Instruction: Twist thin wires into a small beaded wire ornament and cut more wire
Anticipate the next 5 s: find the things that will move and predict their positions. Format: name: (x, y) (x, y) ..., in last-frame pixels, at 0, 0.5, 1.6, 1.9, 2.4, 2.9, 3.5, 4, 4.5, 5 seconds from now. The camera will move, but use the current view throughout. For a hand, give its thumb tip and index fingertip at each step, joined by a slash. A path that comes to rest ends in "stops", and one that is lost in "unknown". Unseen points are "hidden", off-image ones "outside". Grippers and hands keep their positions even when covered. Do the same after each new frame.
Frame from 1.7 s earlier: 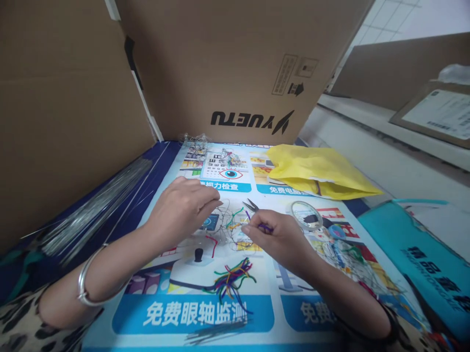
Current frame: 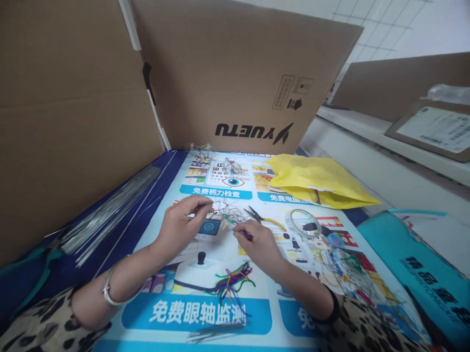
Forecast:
beaded silver wire ornament: (228, 212) (226, 212) (222, 212) (224, 211) (219, 211) (217, 210) (214, 213) stops
short purple wire piece: (246, 235) (247, 234) hidden hidden (238, 235) (237, 226) (219, 228) (211, 231) (210, 242) (207, 245)
left hand: (210, 207)/(212, 207) (207, 203)/(208, 202) (202, 207)/(203, 205) (203, 208)/(205, 207) (205, 226)/(205, 221) (218, 232)/(216, 219) (216, 227)/(218, 227) (213, 226)/(213, 226) (213, 226)/(211, 230) (213, 228)/(212, 231)
right hand: (238, 233)/(233, 233) (242, 232)/(244, 244) (242, 234)/(232, 226) (238, 229)/(233, 225) (233, 230)/(231, 232) (228, 220)/(228, 225) (219, 233)/(211, 232) (219, 239)/(210, 231) (218, 244)/(212, 246) (215, 248)/(209, 247)

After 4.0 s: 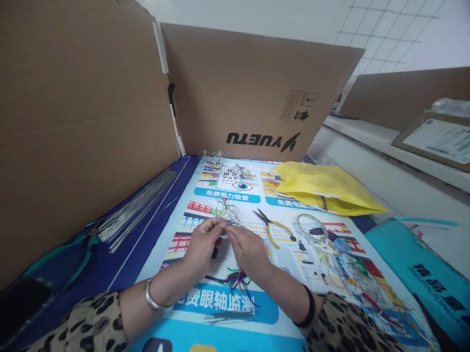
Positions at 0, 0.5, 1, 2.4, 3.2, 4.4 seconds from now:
beaded silver wire ornament: (226, 211) (225, 212) (226, 210) (231, 214) (233, 218) (231, 215)
short purple wire piece: (225, 228) (223, 238) (221, 239) (216, 250) (216, 255) (219, 240)
right hand: (231, 235)/(224, 227) (230, 240)/(225, 242) (228, 242)/(222, 242) (226, 252)/(224, 258) (220, 263)/(219, 267) (228, 240)/(222, 238)

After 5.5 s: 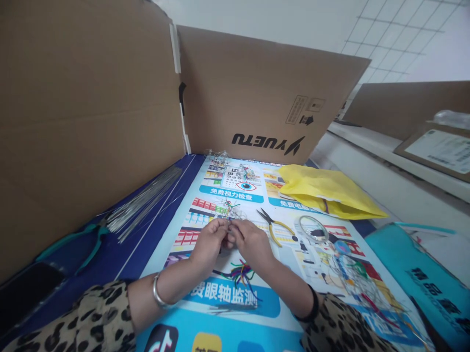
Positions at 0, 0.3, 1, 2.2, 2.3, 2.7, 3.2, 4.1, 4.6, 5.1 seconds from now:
beaded silver wire ornament: (231, 210) (232, 211) (234, 212) (235, 210) (235, 210) (237, 213) (236, 216) (237, 232) (239, 232) (236, 234)
short purple wire piece: (231, 227) (241, 230) (237, 226) (237, 226) (237, 226) (234, 222) (236, 219) hidden hidden (236, 223)
left hand: (232, 224)/(232, 228) (237, 229)/(236, 227) (237, 233)/(236, 220) (233, 228)/(236, 231) (234, 229)/(239, 229) (234, 220)/(231, 225) (234, 218)/(229, 223) (240, 228)/(239, 234) (233, 224)/(232, 227) (238, 222)/(230, 223)
right hand: (235, 228)/(231, 223) (236, 227)/(232, 226) (241, 226)/(235, 224) (241, 224)/(234, 225) (243, 226)/(236, 228) (244, 221)/(239, 223) (242, 221)/(243, 223) (237, 227)/(242, 231) (242, 222)/(232, 214) (243, 224)/(239, 227)

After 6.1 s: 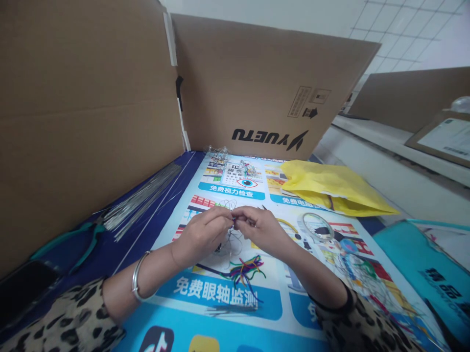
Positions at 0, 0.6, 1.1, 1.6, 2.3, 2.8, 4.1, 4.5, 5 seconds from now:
beaded silver wire ornament: (234, 239) (232, 238) (226, 235) (228, 235) (226, 240) (225, 239) (228, 239) (233, 227) (224, 220)
left hand: (225, 225)/(233, 228) (222, 219)/(232, 220) (224, 216)/(222, 221) (233, 220)/(225, 217) (223, 225)/(229, 230) (229, 223)/(226, 225) (223, 221)/(227, 230) (220, 218)/(224, 223) (226, 207)/(219, 210)
right hand: (238, 223)/(227, 217) (238, 221)/(236, 225) (242, 222)/(241, 226) (239, 223)/(237, 228) (237, 225)/(233, 232) (237, 223)/(233, 228) (236, 223)/(231, 228) (250, 218)/(244, 221) (236, 224)/(245, 215)

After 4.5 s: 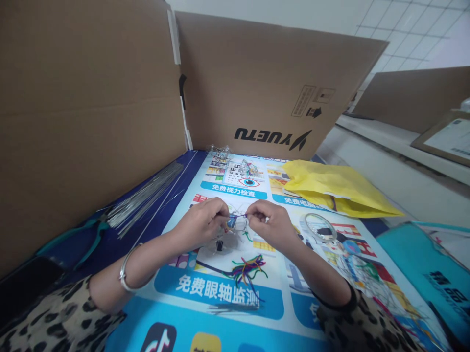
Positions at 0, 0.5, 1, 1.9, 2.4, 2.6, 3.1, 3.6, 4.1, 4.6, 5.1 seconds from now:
beaded silver wire ornament: (235, 226) (226, 219) (229, 230) (227, 216) (227, 218) (227, 220) (236, 229) (237, 230) (237, 231) stops
left hand: (222, 217)/(226, 222) (228, 206)/(222, 209) (233, 213)/(224, 214) (212, 208)/(214, 196) (222, 208)/(221, 205) (221, 209)/(221, 206) (219, 219)/(217, 217) (217, 228)/(214, 224) stops
right hand: (253, 218)/(247, 220) (238, 223)/(248, 215) (246, 229)/(240, 215) (251, 227)/(247, 215) (234, 237)/(244, 216) (244, 234)/(247, 214) (256, 225)/(254, 214) (256, 221)/(254, 216) (256, 225)/(254, 218) (259, 224)/(254, 218) (260, 225)/(256, 220)

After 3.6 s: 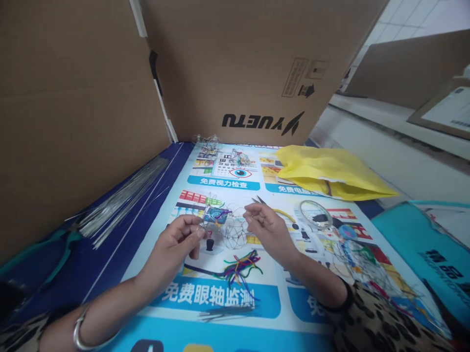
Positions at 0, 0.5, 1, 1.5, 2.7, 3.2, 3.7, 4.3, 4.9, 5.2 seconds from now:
right hand: (247, 216)/(245, 210) (247, 221)/(245, 213) (250, 220)/(246, 213) (252, 220)/(247, 214) (252, 243)/(252, 232) (255, 242)/(253, 232) (259, 237)/(257, 229) (257, 235)/(257, 232) (258, 235)/(252, 232) (259, 234)/(250, 231)

